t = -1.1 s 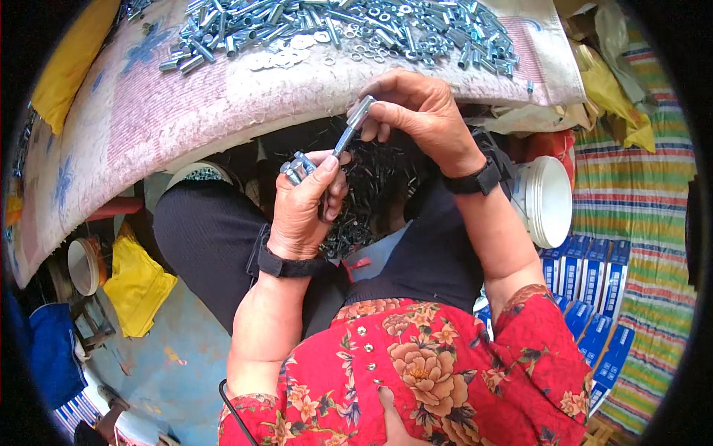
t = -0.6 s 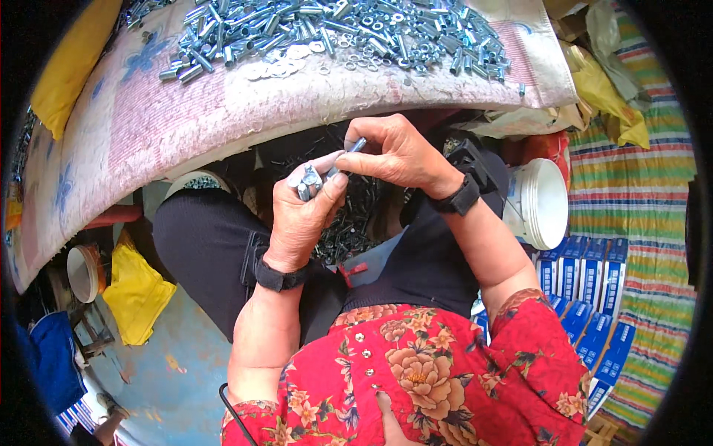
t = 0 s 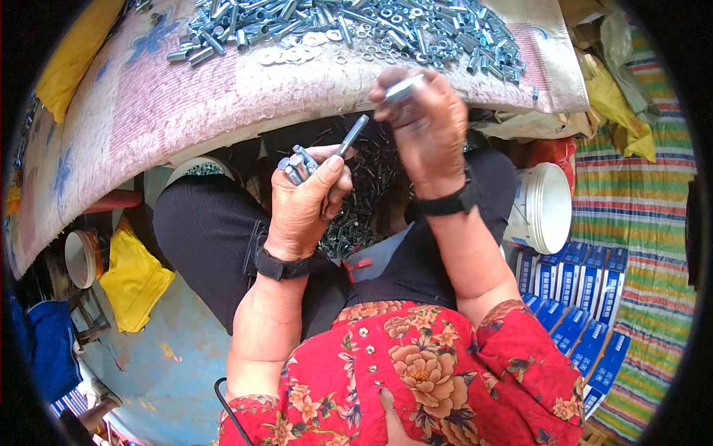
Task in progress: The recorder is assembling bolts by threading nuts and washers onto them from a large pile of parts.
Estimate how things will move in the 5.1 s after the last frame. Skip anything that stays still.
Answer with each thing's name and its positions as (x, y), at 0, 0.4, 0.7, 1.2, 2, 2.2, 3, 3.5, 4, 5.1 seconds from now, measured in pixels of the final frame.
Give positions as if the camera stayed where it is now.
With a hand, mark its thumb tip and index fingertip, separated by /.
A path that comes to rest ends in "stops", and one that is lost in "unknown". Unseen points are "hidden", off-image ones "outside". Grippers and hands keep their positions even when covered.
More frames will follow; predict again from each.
bunch of steel bolts: (297, 165) (304, 170) (311, 175) (301, 181) (287, 169) (288, 169) (289, 166) (320, 179) (326, 161) (327, 172)
steel bolt: (350, 138) (358, 149) (346, 160) (335, 142) (325, 139) (325, 139) (328, 140) (359, 163) (371, 143) (371, 165)
steel sleeve: (403, 88) (375, 131) (352, 154) (341, 150) (323, 145) (323, 146) (326, 146) (356, 166) (368, 150) (368, 167)
flat steel washer: hidden hidden hidden hidden hidden hidden hidden (381, 143) (373, 140) (379, 157)
left hand: (338, 161)/(347, 153) (346, 168)/(353, 161) (350, 169)/(347, 150) (335, 167)/(326, 140) (326, 157)/(328, 144) (326, 158)/(328, 147) (327, 156)/(331, 145) (362, 177)/(360, 158) (371, 164)/(375, 156) (368, 174)/(371, 167)
right hand: (418, 75)/(405, 74) (388, 127)/(380, 116) (352, 142)/(361, 133) (309, 139)/(328, 137) (348, 26)/(352, 23) (351, 14)/(357, 15) (337, 57)/(350, 55) (382, 139)/(365, 122) (426, 94)/(428, 97) (393, 145)/(396, 142)

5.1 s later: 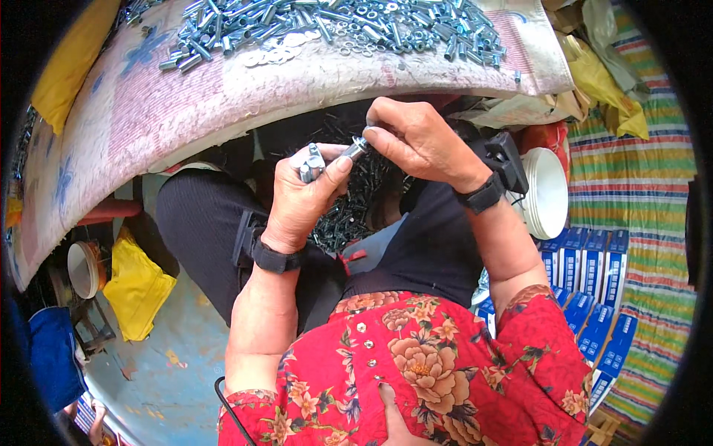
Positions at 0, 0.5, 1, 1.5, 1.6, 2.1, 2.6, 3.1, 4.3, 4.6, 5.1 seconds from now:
bunch of steel bolts: (310, 163) (276, 151) (310, 166) (299, 154) (294, 161) (320, 162) (320, 161) (317, 177) (279, 164) (290, 161) (294, 154)
steel bolt: (351, 153) (315, 125) (354, 159) (320, 183) (322, 192) hidden hidden hidden hidden hidden hidden
steel sleeve: (349, 155) (314, 134) (350, 164) (325, 195) (320, 201) hidden hidden hidden hidden hidden hidden
flat steel washer: (359, 145) (315, 123) (356, 156) hidden hidden hidden hidden hidden hidden hidden hidden
steel hex nut: (367, 136) (318, 113) (365, 148) hidden hidden hidden hidden hidden hidden hidden hidden
steel bolt: hidden hidden hidden hidden hidden (356, 150) (360, 147) (365, 165) (320, 138) (328, 142) (329, 134)
steel sleeve: hidden hidden hidden hidden hidden hidden (402, 109) (360, 171) (317, 145) (326, 148) (327, 142)
flat steel washer: hidden hidden hidden hidden hidden hidden hidden hidden (324, 42) (328, 119) (330, 130)
left hand: (348, 161)/(352, 156) (314, 142)/(327, 143) (342, 163)/(353, 166) (320, 143)/(323, 155) (319, 148)/(324, 157) (347, 160)/(352, 168) (351, 159)/(354, 166) (356, 178)/(353, 152) (310, 153)/(323, 151) (315, 154)/(331, 155) (317, 144)/(334, 146)
right hand: (369, 131)/(373, 128) (332, 229)/(316, 175) (361, 157)/(374, 155) (321, 187)/(319, 172) (327, 180)/(328, 171) (457, 49)/(465, 44) (423, 107)/(407, 98) (363, 159)/(360, 138) (328, 40)/(326, 41) (340, 124)/(335, 111) (368, 58)/(373, 56)

